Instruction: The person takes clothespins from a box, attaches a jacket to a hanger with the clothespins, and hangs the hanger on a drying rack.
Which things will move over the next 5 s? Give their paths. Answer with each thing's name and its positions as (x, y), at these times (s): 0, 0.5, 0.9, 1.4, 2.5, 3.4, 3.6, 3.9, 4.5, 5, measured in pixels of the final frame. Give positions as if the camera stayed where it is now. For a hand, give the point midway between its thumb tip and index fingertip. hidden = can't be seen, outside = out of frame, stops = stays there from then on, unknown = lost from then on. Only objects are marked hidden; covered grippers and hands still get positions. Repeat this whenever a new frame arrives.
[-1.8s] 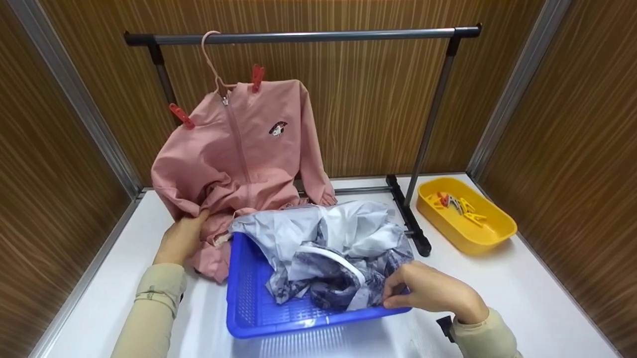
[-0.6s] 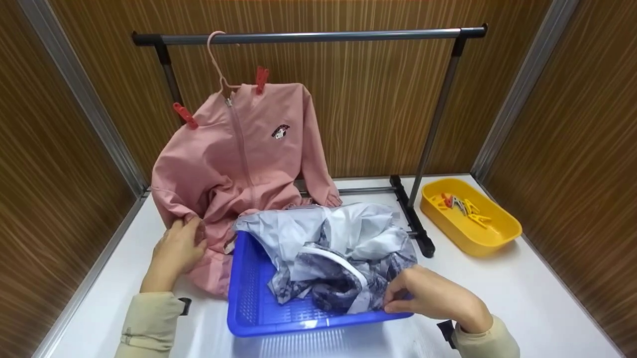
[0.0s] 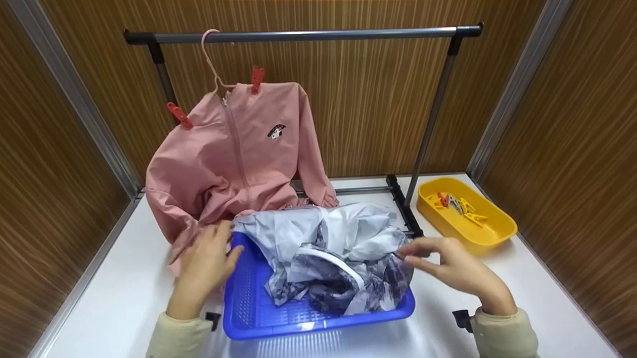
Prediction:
left hand: (242, 235) (261, 250) (260, 255) (260, 257) (259, 207) (265, 220) (265, 219) (266, 219) (259, 213) (261, 212)
right hand: (405, 256) (401, 240) (397, 246) (396, 248) (397, 194) (385, 210) (384, 209) (382, 210) (385, 204) (386, 196)

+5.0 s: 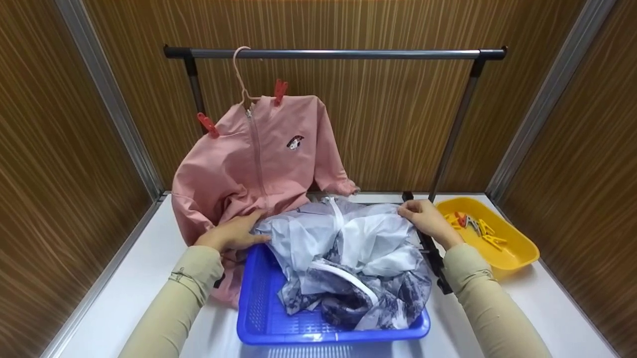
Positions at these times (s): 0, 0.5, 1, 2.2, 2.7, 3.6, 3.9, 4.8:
grey patterned jacket on blue hanger: (344, 262) (344, 256) (343, 251) (341, 244) (340, 244) (341, 252) (341, 256) (348, 264)
left hand: (277, 221) (278, 222) (280, 218) (266, 204) (262, 205) (258, 223) (256, 228) (262, 240)
right hand: (402, 212) (404, 203) (404, 198) (410, 193) (414, 197) (422, 216) (425, 225) (410, 234)

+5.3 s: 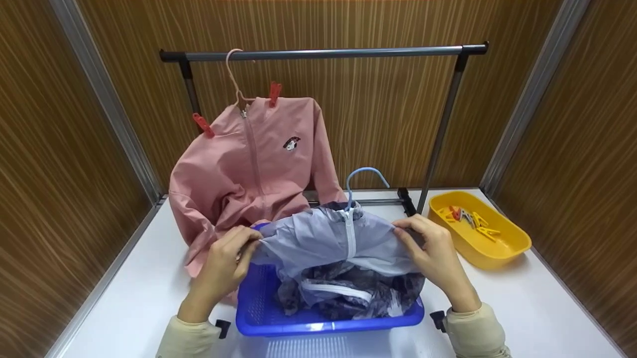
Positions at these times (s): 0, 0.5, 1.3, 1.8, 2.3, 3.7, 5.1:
left hand: (265, 238) (250, 241) (259, 244) (272, 250) (265, 244) stops
right hand: (399, 227) (402, 225) (392, 230) (389, 234) (392, 231) (473, 209) (483, 214)

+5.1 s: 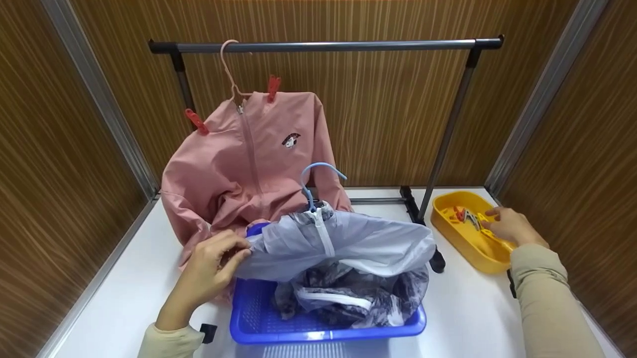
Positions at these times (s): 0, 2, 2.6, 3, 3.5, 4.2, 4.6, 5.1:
yellow clothespin: (485, 219) hidden hidden hidden hidden hidden (490, 242) (483, 229)
right hand: (489, 217) (474, 224) (478, 233) (483, 238) (488, 235) (491, 244) (491, 240) (488, 228)

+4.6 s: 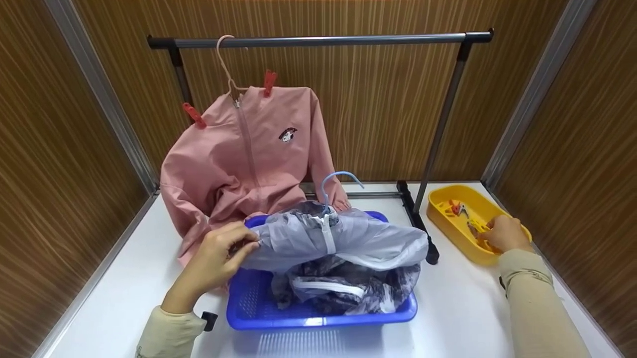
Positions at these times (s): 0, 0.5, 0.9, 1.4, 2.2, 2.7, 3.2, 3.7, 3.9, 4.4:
yellow clothespin: (482, 231) (475, 218) (461, 207) (449, 196) (424, 198) (414, 204) (400, 211) (380, 220) stops
right hand: (484, 231) (481, 220) (469, 207) (458, 194) (437, 196) (428, 203) (414, 213) (394, 220) (391, 221) (386, 217)

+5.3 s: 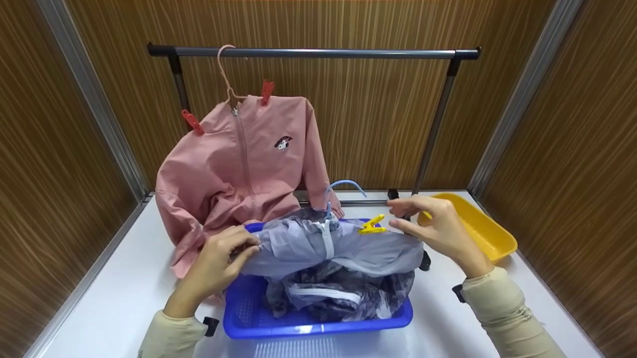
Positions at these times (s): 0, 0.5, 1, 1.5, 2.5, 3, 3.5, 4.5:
yellow clothespin: (475, 249) (475, 249) (475, 249) (475, 249) hidden hidden (471, 247) (469, 216)
right hand: (396, 213) (435, 194) (470, 204) (479, 234) (483, 246) (484, 248) (484, 248) (477, 217)

